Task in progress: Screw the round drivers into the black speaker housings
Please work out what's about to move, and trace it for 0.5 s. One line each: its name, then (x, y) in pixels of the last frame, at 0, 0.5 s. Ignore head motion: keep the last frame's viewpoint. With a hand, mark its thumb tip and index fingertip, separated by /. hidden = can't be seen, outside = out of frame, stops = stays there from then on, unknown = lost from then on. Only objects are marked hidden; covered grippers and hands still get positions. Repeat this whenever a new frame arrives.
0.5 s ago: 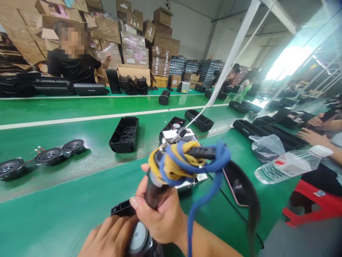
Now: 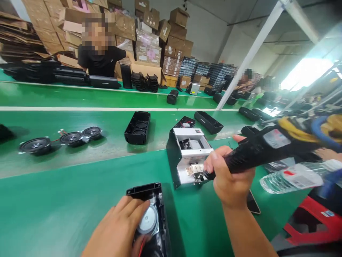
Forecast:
black electric screwdriver: (251, 152) (232, 217)
left hand: (143, 226)/(156, 207) (140, 235)/(154, 206)
right hand: (213, 151)/(235, 136) (194, 207)/(221, 173)

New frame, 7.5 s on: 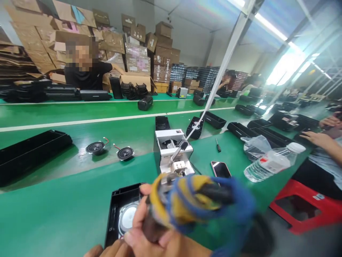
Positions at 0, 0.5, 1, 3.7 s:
black electric screwdriver: hidden (216, 142) hidden (191, 251)
round speaker driver: hidden (139, 240) (141, 248) (142, 247)

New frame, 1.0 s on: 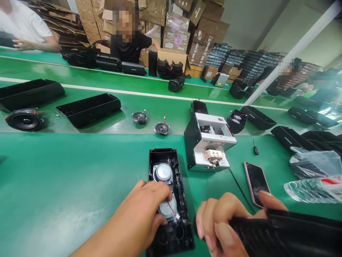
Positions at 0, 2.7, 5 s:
black electric screwdriver: hidden (257, 232) outside
black speaker housing: (169, 201) (169, 201) (163, 178)
left hand: (157, 218)/(168, 208) (154, 219)/(170, 208) (171, 191)/(185, 175)

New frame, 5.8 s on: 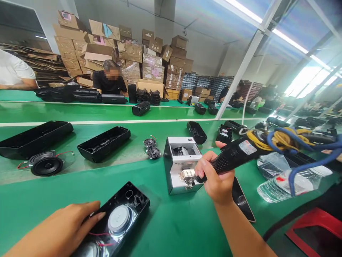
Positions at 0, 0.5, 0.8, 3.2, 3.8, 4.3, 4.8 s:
black electric screwdriver: (234, 156) (229, 159) (212, 172) (229, 157) (215, 222) (213, 221) (262, 210)
black speaker housing: (111, 230) (141, 241) (146, 252) (148, 235) (153, 244) stops
round speaker driver: (88, 251) outside outside (151, 256) outside outside outside
round speaker driver: (120, 219) (141, 218) (146, 237) (147, 220) stops
left hand: (102, 211)/(101, 220) (124, 227)/(128, 217) (126, 250)/(132, 221) (130, 227)/(132, 222) (130, 231)/(137, 224) (138, 244)/(151, 222) unknown
right hand: (202, 158)/(215, 146) (195, 164)/(208, 154) (188, 179)/(199, 156) (198, 158)/(214, 145) (187, 214)/(209, 190) (187, 215)/(207, 190) (226, 188)/(268, 168)

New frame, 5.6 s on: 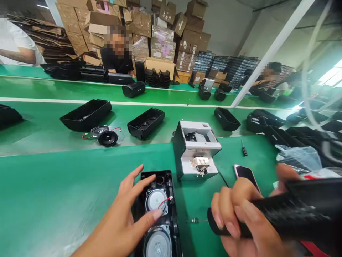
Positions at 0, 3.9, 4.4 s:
black electric screwdriver: (283, 214) (275, 148) (270, 158)
black speaker housing: (159, 221) hidden (156, 210)
round speaker driver: (158, 244) hidden (158, 232)
right hand: (241, 195)/(276, 168) (228, 147)/(252, 131) (212, 153)/(235, 139)

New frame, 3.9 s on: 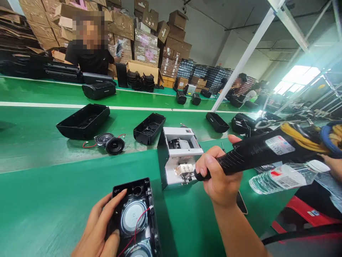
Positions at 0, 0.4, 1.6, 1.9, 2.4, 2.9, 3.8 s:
black electric screwdriver: (248, 155) (245, 166) (205, 201) (196, 203) (222, 182) (248, 161) outside
black speaker housing: hidden (137, 234) (139, 246) (138, 244) (130, 230) (128, 228) (135, 245)
round speaker driver: hidden outside outside outside outside (131, 252) (132, 256)
round speaker driver: hidden (135, 217) (135, 218) (135, 218) (131, 216) (126, 212) (127, 209)
right hand: (208, 155)/(228, 139) (194, 162)/(214, 148) (159, 212)/(176, 188) (151, 218)/(162, 197) unknown

